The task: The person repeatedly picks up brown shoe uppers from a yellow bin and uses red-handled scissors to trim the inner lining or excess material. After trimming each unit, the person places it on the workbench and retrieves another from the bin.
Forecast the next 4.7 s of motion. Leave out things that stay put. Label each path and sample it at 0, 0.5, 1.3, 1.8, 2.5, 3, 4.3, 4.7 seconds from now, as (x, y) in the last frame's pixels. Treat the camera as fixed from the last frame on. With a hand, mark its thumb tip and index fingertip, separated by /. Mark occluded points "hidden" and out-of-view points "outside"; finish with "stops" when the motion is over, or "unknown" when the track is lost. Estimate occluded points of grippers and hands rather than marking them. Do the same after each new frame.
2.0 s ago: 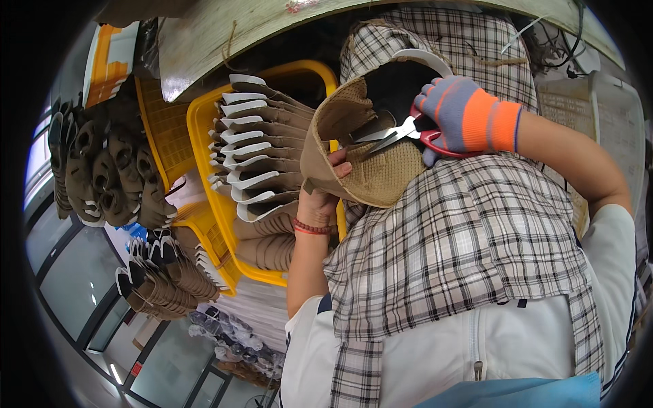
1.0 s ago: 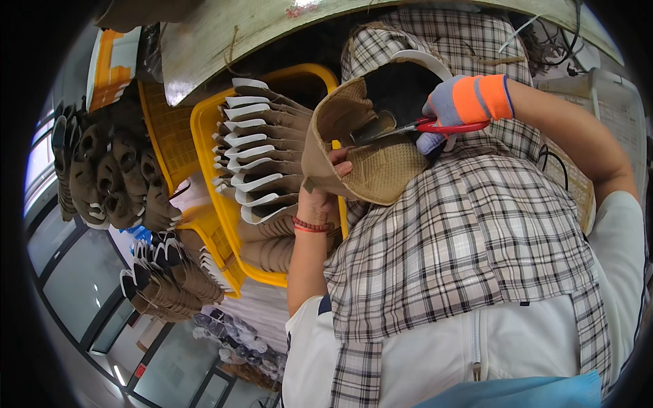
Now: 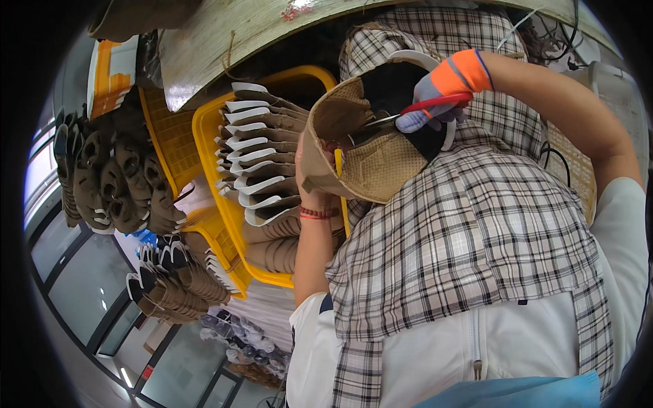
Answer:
red-handled scissors: (400, 114) (384, 110) (435, 111) (434, 105) (442, 104) (452, 91) (530, 84) (435, 87)
brown shoe upper: (369, 131) (366, 130) (368, 120) (363, 119) (352, 122) (62, 132) hidden hidden
brown shoe upper: hidden hidden hidden hidden hidden outside outside (370, 122)
left hand: (321, 145)/(318, 131) (304, 137)/(308, 125) (330, 114)/(323, 96) (329, 113)/(320, 95) (314, 127)/(304, 108) unknown
right hand: (434, 121)/(443, 127) (396, 117)/(425, 128) (443, 127)/(461, 123) (439, 102)/(467, 134) (456, 137)/(466, 111) (460, 127)/(461, 97) (519, 65)/(504, 66) (453, 94)/(446, 72)

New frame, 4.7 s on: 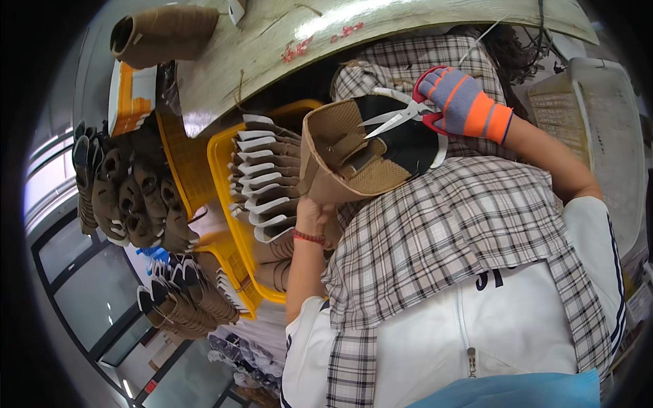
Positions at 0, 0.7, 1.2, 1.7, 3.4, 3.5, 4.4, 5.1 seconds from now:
red-handled scissors: (413, 110) (412, 104) (369, 117) (365, 116) (406, 144) (406, 140) (400, 138) (407, 136)
left hand: (322, 179)/(323, 169) (319, 147)/(321, 132) (318, 149)/(321, 135) (319, 152)/(319, 135) (344, 188)/(338, 177) (344, 188)/(339, 177) (341, 188)/(344, 176) (347, 189)/(346, 174)
right hand: (430, 115)/(421, 96) (427, 107)/(423, 93) (389, 110)/(379, 95) (390, 113)/(379, 91) (425, 143)/(420, 124) (426, 141)/(421, 123) (423, 136)/(416, 121) (430, 133)/(423, 117)

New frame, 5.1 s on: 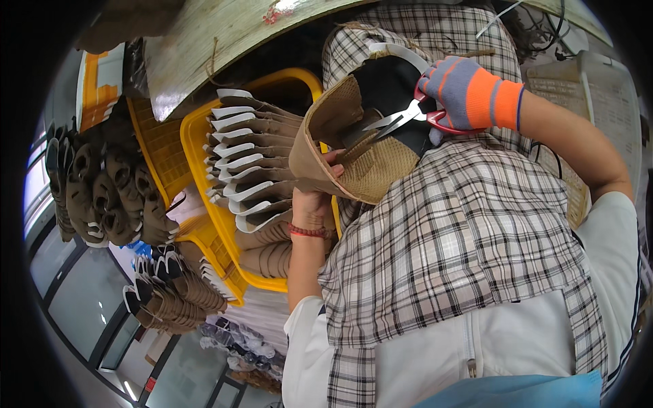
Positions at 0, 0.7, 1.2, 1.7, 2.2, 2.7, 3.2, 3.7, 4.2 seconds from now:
red-handled scissors: (411, 112) (386, 128) (385, 132) (379, 107) (369, 109) (408, 118) (408, 93) (441, 75) (438, 72)
brown shoe upper: (355, 131) (354, 129) (355, 127) (352, 125) (353, 128) (353, 123) (357, 114) (303, 76) hidden
left hand: (340, 171)/(338, 153) (339, 168)/(343, 149) (339, 166)/(343, 147) (295, 130)/(297, 111) (292, 129)/(294, 114) (303, 131)/(299, 109) (318, 110)/(311, 88) (202, 107)/(208, 59) unknown
right hand: (438, 110)/(430, 92) (411, 138)/(415, 109) (406, 150)/(414, 122) (375, 112)/(430, 125) (363, 125)/(418, 122) (411, 129)/(441, 138) (413, 98)/(451, 110) (457, 96)/(467, 99) (448, 89)/(442, 92)

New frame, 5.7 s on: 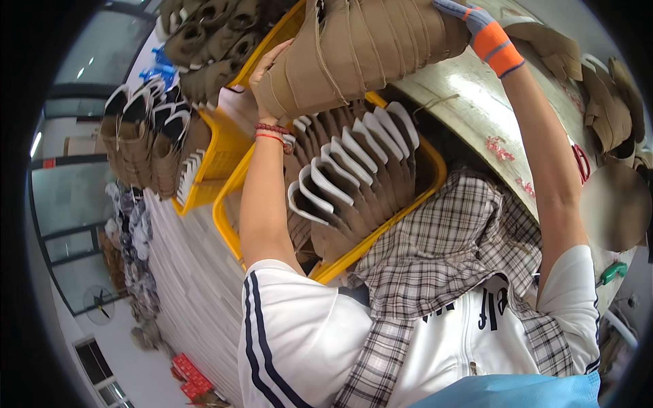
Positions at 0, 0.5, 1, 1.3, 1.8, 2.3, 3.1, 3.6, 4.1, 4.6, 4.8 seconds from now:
red-handled scissors: (581, 161) (581, 161) (581, 161) (581, 161) (581, 161) (575, 165) (563, 237) (499, 262) (485, 255) (486, 249) (481, 241)
stack of nested brown shoe uppers: (359, 53) (272, 105) (314, 115) (309, 124) (297, 111) stops
brown shoe upper: (546, 49) (546, 49) (546, 49) (546, 49) (546, 49) (539, 45) (473, 258) (434, 219) (441, 229) (444, 226) (447, 230)
left hand: (281, 59)/(285, 42) (219, 153)/(217, 137) (266, 167)/(275, 163) (259, 182)/(262, 175) (357, 49)/(362, 40) (558, 53)/(548, 30) (501, 228)/(488, 222) (404, 204)/(406, 191) (420, 207)/(424, 194) (422, 202)/(424, 189) (432, 207)/(435, 188)
right hand: (441, 3)/outside (295, 57)/(315, 54) (337, 87)/(356, 90) (404, 131)/(403, 115) (563, 169)/(568, 168) (563, 178)/(575, 169) (540, 237)/(548, 232) (489, 263)/(502, 251) (479, 259)/(490, 249) (481, 252)/(492, 241) (480, 243)/(490, 231)

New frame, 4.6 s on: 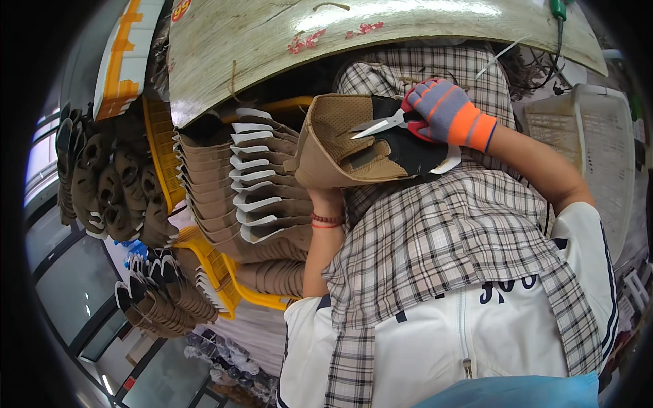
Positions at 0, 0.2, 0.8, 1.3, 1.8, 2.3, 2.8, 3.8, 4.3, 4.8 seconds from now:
red-handled scissors: (398, 119) (382, 120) (378, 116) (424, 156) (415, 166) (390, 160) (411, 147) (393, 163) (409, 157) (381, 143)
brown shoe upper: (365, 141) (365, 142) (365, 144) (364, 158) stops
left hand: (315, 149)/(315, 137) (319, 145)/(314, 128) (317, 147)/(317, 127) (332, 188)/(332, 186) (339, 195)/(339, 186) (340, 198)/(344, 184) (343, 197)/(351, 182) (344, 197)/(343, 181) (336, 187)/(338, 175) (315, 157)/(321, 151)
right hand: (417, 124)/(412, 104) (405, 119)/(397, 100) (402, 113)/(394, 99) (445, 164)/(440, 141) (442, 172)/(439, 151) (418, 157)/(408, 140) (429, 163)/(428, 131) (403, 192)/(432, 160) (427, 164)/(441, 159) (382, 153)/(426, 161)

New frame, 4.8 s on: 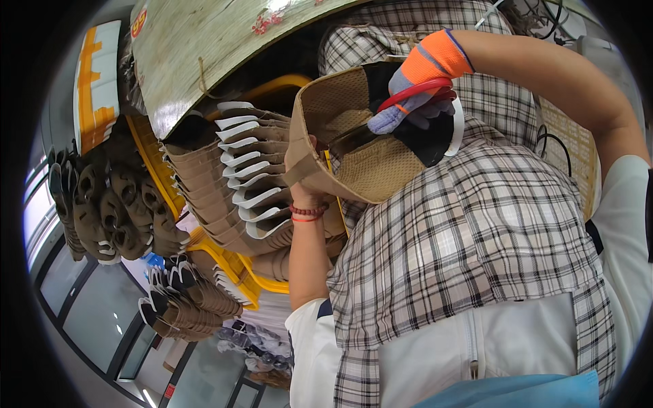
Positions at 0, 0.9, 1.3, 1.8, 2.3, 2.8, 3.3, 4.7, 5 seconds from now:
red-handled scissors: (377, 114) (443, 113) (466, 93) (469, 88) (470, 86) (446, 51) (406, 95) (384, 87) (389, 129)
brown shoe upper: (365, 133) (364, 126) (295, 146) (205, 6) (205, 6) (205, 6) (205, 6) (205, 6) hidden
brown shoe upper: hidden hidden hidden hidden hidden (372, 131) (367, 135) (354, 136) (348, 142)
left hand: (308, 137)/(313, 129) (323, 128)/(321, 112) (263, 138)/(244, 115) unknown
right hand: (381, 124)/(433, 127) (460, 145)/(467, 107) (472, 114)/(476, 88) (477, 94)/(482, 80) (476, 96)/(479, 80) (455, 70)/(452, 42) (426, 99)/(419, 81) (402, 92)/(398, 71) (412, 129)/(400, 110)

